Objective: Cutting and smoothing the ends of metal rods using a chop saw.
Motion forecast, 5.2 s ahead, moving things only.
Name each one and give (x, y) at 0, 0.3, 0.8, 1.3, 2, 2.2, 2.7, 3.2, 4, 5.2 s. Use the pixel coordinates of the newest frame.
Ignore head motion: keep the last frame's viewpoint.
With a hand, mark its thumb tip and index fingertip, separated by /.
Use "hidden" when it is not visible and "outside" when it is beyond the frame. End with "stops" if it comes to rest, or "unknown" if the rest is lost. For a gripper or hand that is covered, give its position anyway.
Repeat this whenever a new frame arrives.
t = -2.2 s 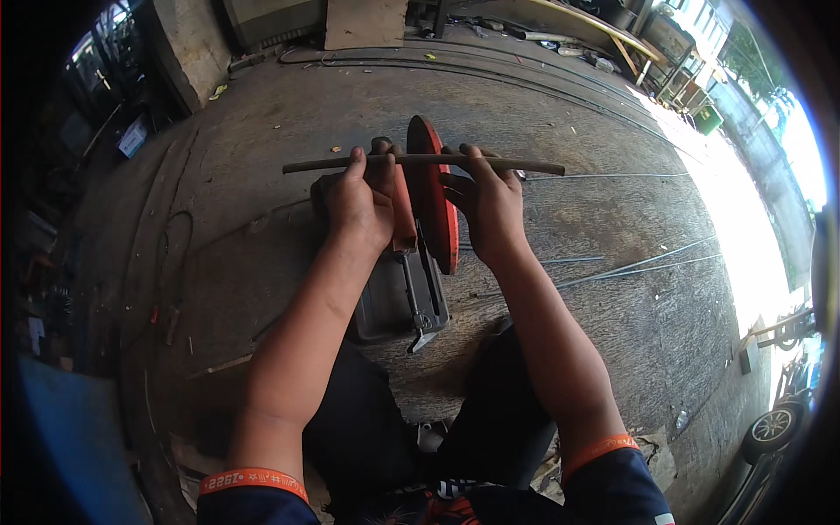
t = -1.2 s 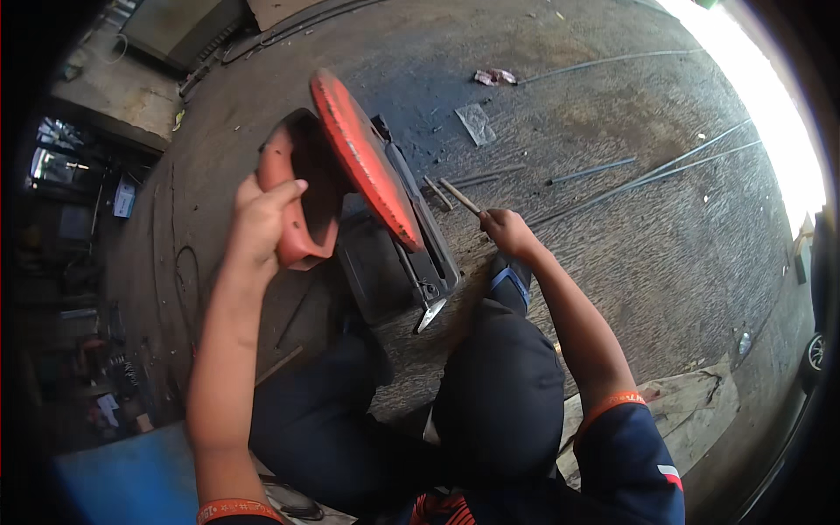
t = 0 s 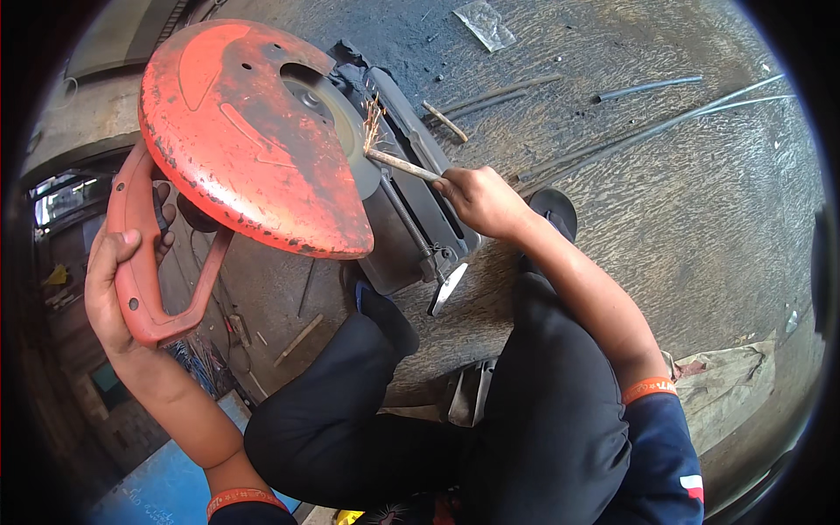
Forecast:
short steel rod: (459, 188) (460, 188) (478, 186) (468, 189) (482, 183) (483, 180) (467, 192) (467, 191) (465, 194) (467, 199)
right hand: (438, 185)/(450, 190) (436, 188)/(449, 193) (445, 180)/(452, 178) (441, 186)/(451, 192) (445, 188)/(443, 167) (448, 172)/(465, 183) (435, 185)/(450, 197) (440, 190)/(446, 188) (438, 190)/(449, 198) (440, 191)/(443, 204)

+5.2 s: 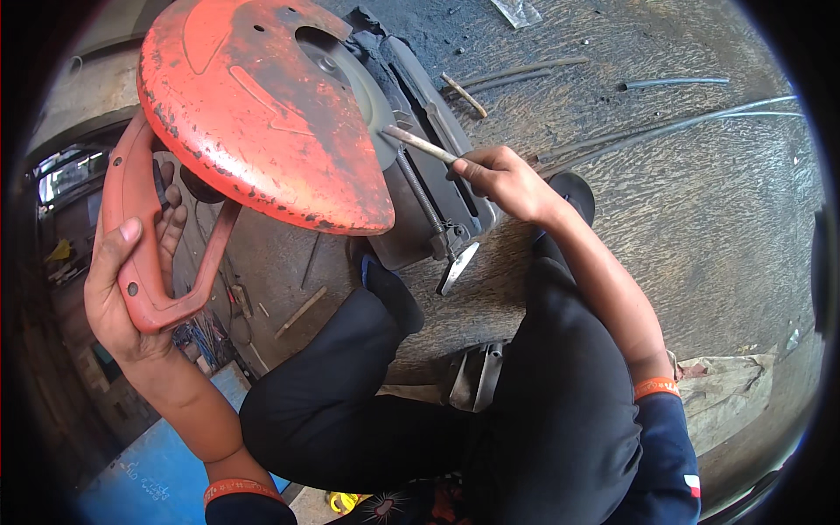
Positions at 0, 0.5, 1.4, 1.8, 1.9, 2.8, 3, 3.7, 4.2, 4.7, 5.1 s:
short steel rod: (486, 176) (481, 173) (486, 169) (484, 170) (483, 170) (477, 176) (480, 176) (507, 131) (505, 85) (507, 74) (516, 120)
right hand: (457, 166)/(459, 179) (453, 169)/(459, 173) (459, 158)/(462, 173) (459, 165)/(458, 160) (458, 168)/(454, 159) (450, 163)/(454, 188) (451, 169)/(459, 176) (472, 129)/(468, 119) (474, 95)/(456, 89) (473, 89)/(453, 85) (480, 116)/(490, 120)

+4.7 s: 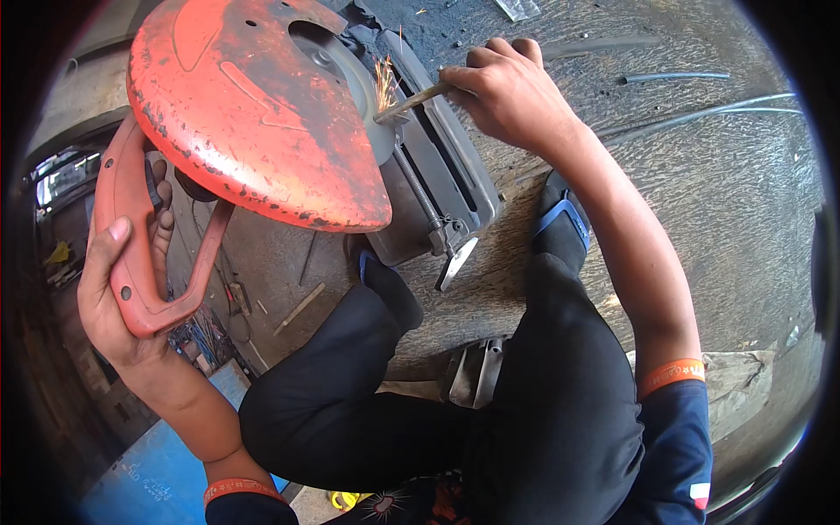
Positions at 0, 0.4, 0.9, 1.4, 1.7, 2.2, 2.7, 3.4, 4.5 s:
short steel rod: (505, 67) (515, 113) (509, 131) (516, 119) (513, 111) (503, 60) (495, 55) (547, 101) (630, 148)
right hand: (471, 82)/(450, 78) (479, 109)/(488, 113) (468, 116)/(485, 131) (457, 117)/(475, 118) (455, 115)/(472, 111) (455, 83)/(453, 71) (458, 81)/(462, 82) (513, 99)/(517, 94) (625, 145)/(632, 133)

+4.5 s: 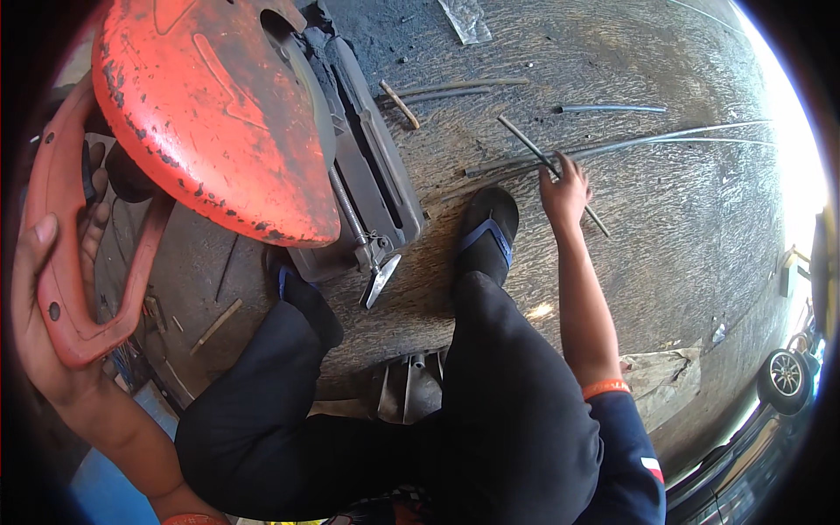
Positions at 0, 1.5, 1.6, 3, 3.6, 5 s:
short steel rod: (556, 172) (422, 174) (422, 175) (416, 178) (429, 172) (418, 180)
right hand: (552, 169)/(560, 158) (401, 174)/(405, 167) (403, 174)/(405, 165) (389, 174)/(400, 179) (400, 164)/(409, 164) (393, 183)/(408, 176)

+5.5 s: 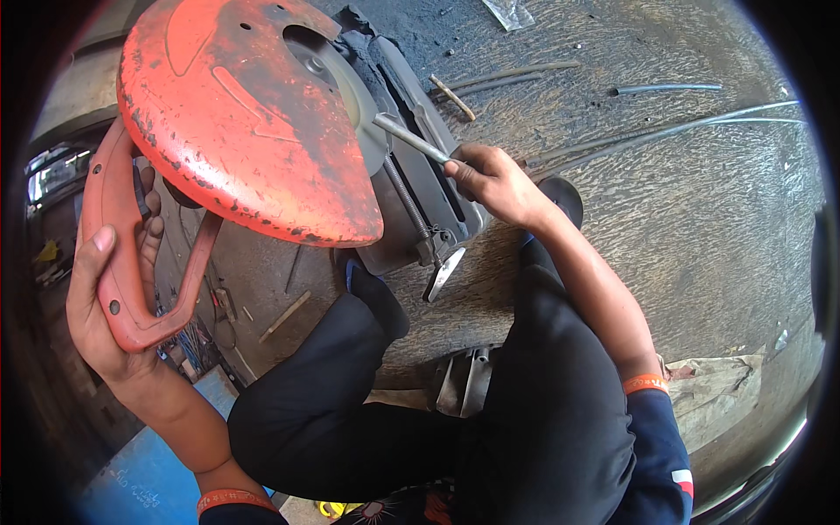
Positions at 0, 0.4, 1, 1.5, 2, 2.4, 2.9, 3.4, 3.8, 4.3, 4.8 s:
short steel rod: (472, 176) (467, 181) (471, 172) (466, 178) (468, 176) (505, 126) (486, 61) (488, 68) (492, 67) (524, 116) (476, 291)
red chop saw: (265, 136) (267, 136) (266, 136) (265, 137) (265, 137) (265, 138) (264, 137) (263, 137) (262, 138) (281, 125) (337, 70)
right hand: (446, 166)/(459, 179) (440, 175)/(453, 181) (447, 173)/(452, 163) (447, 171)/(453, 182) (446, 178)/(448, 167) (475, 126)/(463, 114) (447, 79)/(441, 67) (453, 87)/(444, 73) (453, 83)/(445, 71) (506, 127)/(498, 127) (500, 377)/(468, 258)

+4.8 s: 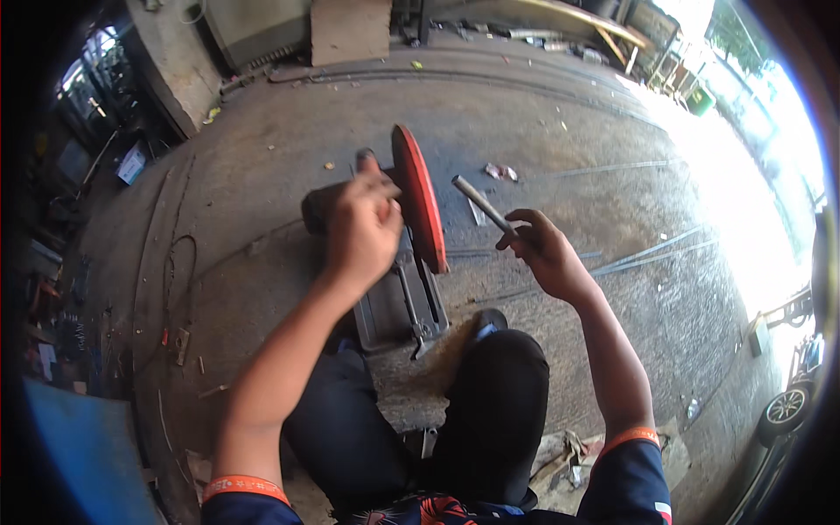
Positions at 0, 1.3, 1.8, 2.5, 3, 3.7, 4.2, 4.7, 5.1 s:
short steel rod: (512, 232) (306, 213) (294, 222) (194, 350) (247, 408) (250, 420) stops
short steel rod: (287, 333) (287, 333) (287, 333) (287, 333) (287, 333) (287, 333) (301, 324) (284, 340) (295, 382)
left hand: (395, 209)/(394, 194) (274, 205)/(290, 206) (260, 215)/(282, 220) (205, 336)/(215, 340) (257, 398)/(257, 403) (254, 415)/(245, 418) stops
right hand: (514, 245)/(509, 232) (346, 203)/(331, 211) (317, 218)/(312, 225) (230, 340)/(226, 335) (274, 396)/(265, 393) (279, 407)/(273, 404) (318, 312)/(306, 301) (304, 326)/(304, 321) (302, 368)/(302, 363)

